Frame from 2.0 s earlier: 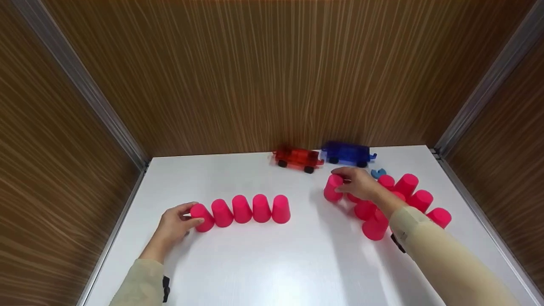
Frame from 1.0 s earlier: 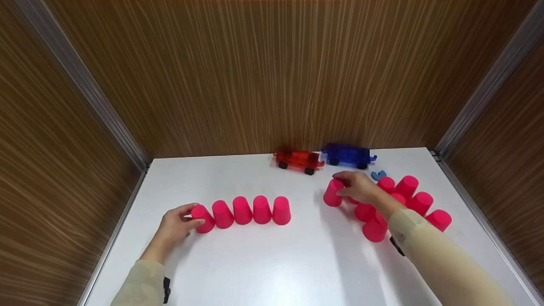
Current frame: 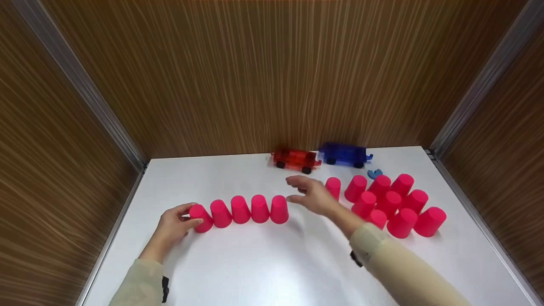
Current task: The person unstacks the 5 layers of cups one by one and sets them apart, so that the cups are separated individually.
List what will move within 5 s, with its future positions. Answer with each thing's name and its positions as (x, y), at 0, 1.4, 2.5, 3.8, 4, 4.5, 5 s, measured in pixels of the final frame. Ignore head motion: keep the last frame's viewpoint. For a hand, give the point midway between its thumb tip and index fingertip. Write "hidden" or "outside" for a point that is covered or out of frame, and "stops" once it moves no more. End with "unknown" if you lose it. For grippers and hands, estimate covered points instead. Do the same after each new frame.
pink plastic cup: (279, 210) (309, 206) (337, 207) stops
right hand: (290, 187) (315, 197) (343, 200) (338, 182) (319, 177) (274, 185) (262, 197)

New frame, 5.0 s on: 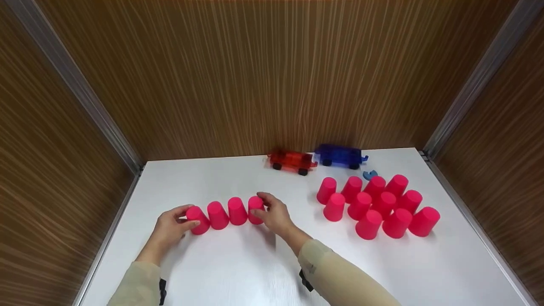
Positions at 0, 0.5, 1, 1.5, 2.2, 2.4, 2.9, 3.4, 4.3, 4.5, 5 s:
pink plastic cup: (256, 210) (273, 212) (311, 220) (331, 226) stops
right hand: (259, 199) (279, 200) (318, 209) (337, 216) (341, 216) (342, 215) (343, 215) (339, 204) (243, 192) (239, 198) (247, 197)

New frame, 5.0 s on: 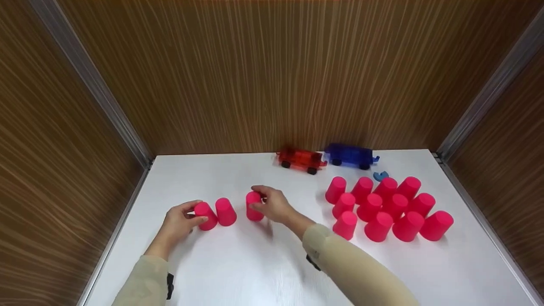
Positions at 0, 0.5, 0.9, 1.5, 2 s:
pink plastic cup: (254, 207) (290, 189) (305, 190) (311, 193) (312, 193)
right hand: (256, 194) (292, 179) (307, 180) (313, 183) (314, 183)

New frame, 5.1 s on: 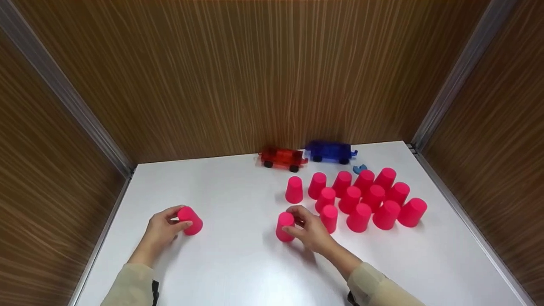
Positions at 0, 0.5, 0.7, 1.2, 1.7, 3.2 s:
pink plastic cup: (286, 227) (292, 228) (295, 228) (300, 229) stops
pink plastic cup: (190, 220) (190, 220) (190, 220) (191, 220) (227, 210) (276, 207)
left hand: (193, 211) (193, 212) (194, 211) (194, 211) (230, 201) (283, 196)
right hand: (289, 217) (295, 219) (298, 219) (304, 219) stops

